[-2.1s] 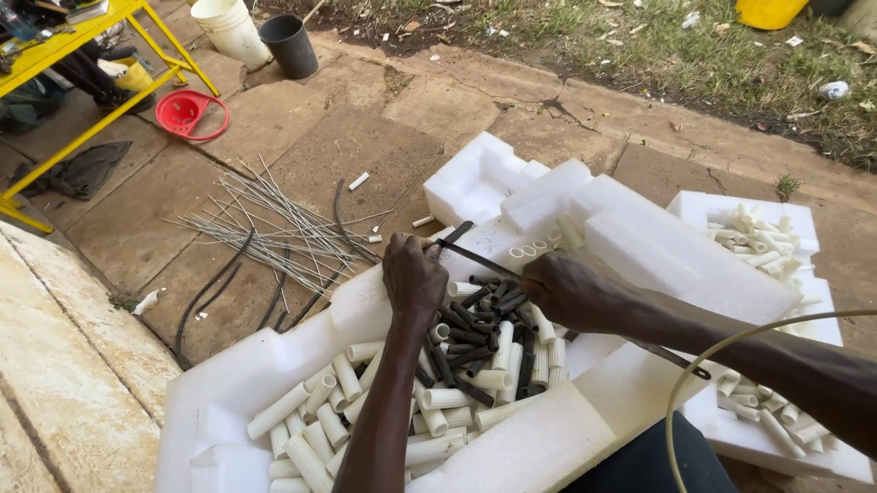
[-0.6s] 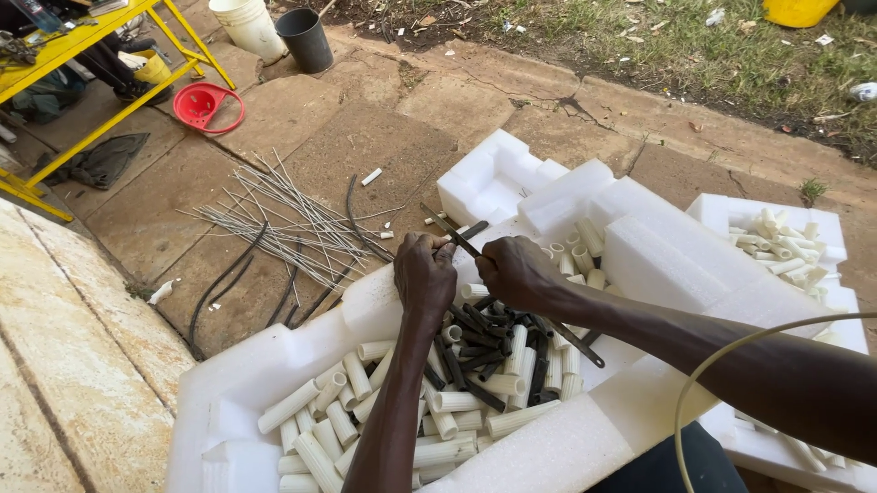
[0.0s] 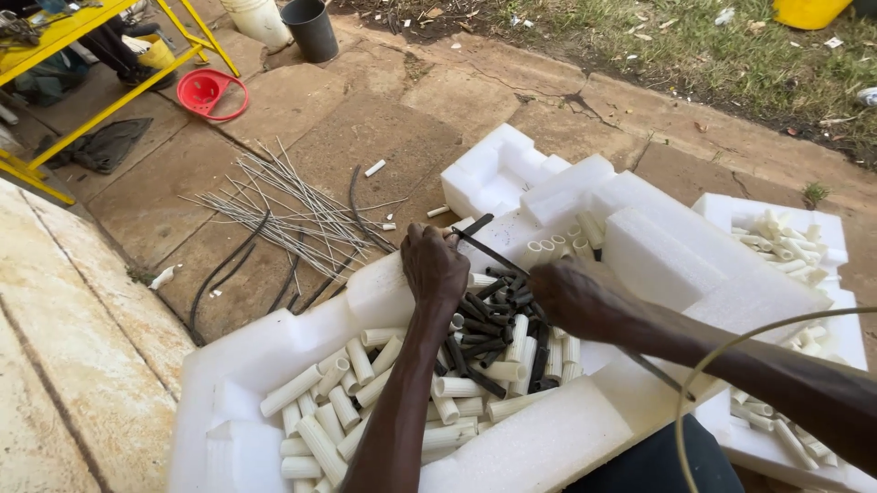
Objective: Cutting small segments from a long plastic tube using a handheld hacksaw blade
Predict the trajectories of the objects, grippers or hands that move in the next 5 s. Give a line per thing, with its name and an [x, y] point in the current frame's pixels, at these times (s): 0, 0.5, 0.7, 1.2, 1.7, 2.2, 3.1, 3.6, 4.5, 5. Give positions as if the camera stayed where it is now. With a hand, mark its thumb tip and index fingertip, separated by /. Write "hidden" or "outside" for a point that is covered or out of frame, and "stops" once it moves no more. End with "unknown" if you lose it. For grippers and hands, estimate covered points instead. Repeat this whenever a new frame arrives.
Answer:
hacksaw blade: [571, 312] [565, 244] [504, 215] [513, 236] [506, 238] [492, 208] [536, 206] [531, 209] [526, 240] [488, 233]
short black plastic tube: [470, 230] [467, 223] [452, 213] [462, 225] [454, 220] [429, 228] [385, 225] [389, 218] [436, 230] [446, 244]
left hand: [453, 236]/[447, 240] [448, 228]/[450, 231] [448, 221]/[454, 224] [447, 217]/[448, 215] [455, 225]/[452, 219] [433, 220]/[435, 216] [376, 222]/[387, 219] [394, 222]/[391, 212] [415, 220]/[415, 254] [428, 250]/[425, 261]
right hand: [541, 301]/[548, 308] [516, 226]/[521, 233] [464, 202]/[464, 208] [472, 231]/[476, 243] [463, 235]/[475, 245] [483, 209]/[473, 218] [503, 214]/[511, 221] [490, 217]/[509, 222] [480, 226]/[481, 247] [473, 238]/[485, 253]

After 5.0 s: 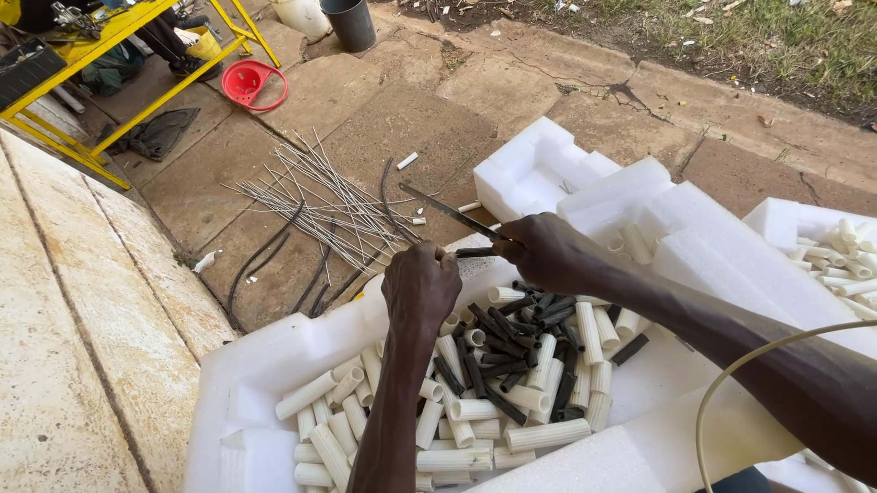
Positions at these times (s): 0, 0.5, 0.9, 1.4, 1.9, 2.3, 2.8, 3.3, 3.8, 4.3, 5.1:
hacksaw blade: [514, 245] [520, 288] [507, 287] [501, 284] [504, 284] [533, 297] [573, 322] [580, 329] [559, 286] [519, 296] [560, 331]
short black plastic tube: [469, 253] [469, 251] [472, 248] [462, 242] [458, 241] [454, 240] [456, 241] [479, 262] [478, 249] [471, 245] [468, 249]
right hand: [496, 250]/[510, 266] [492, 278]/[500, 291] [479, 279]/[490, 285] [476, 278]/[485, 285] [473, 271]/[485, 288] [503, 296]/[515, 309] [532, 312]/[544, 329] [531, 317]/[556, 328] [505, 260]/[522, 283] [493, 285]/[501, 301] [520, 321]/[533, 326]

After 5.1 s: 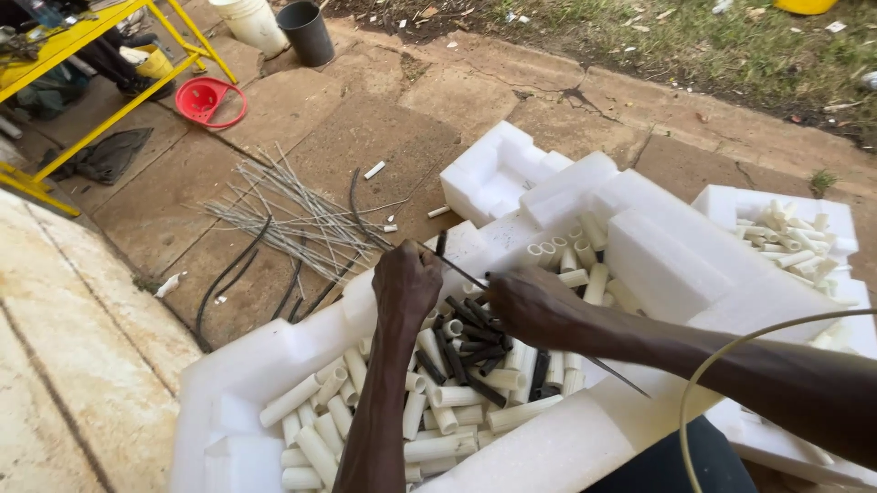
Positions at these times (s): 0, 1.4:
hacksaw blade: [532, 318] [479, 220]
left hand: [427, 257]/[430, 265] [408, 232]/[410, 253]
right hand: [494, 312]/[507, 315] [453, 227]/[473, 234]

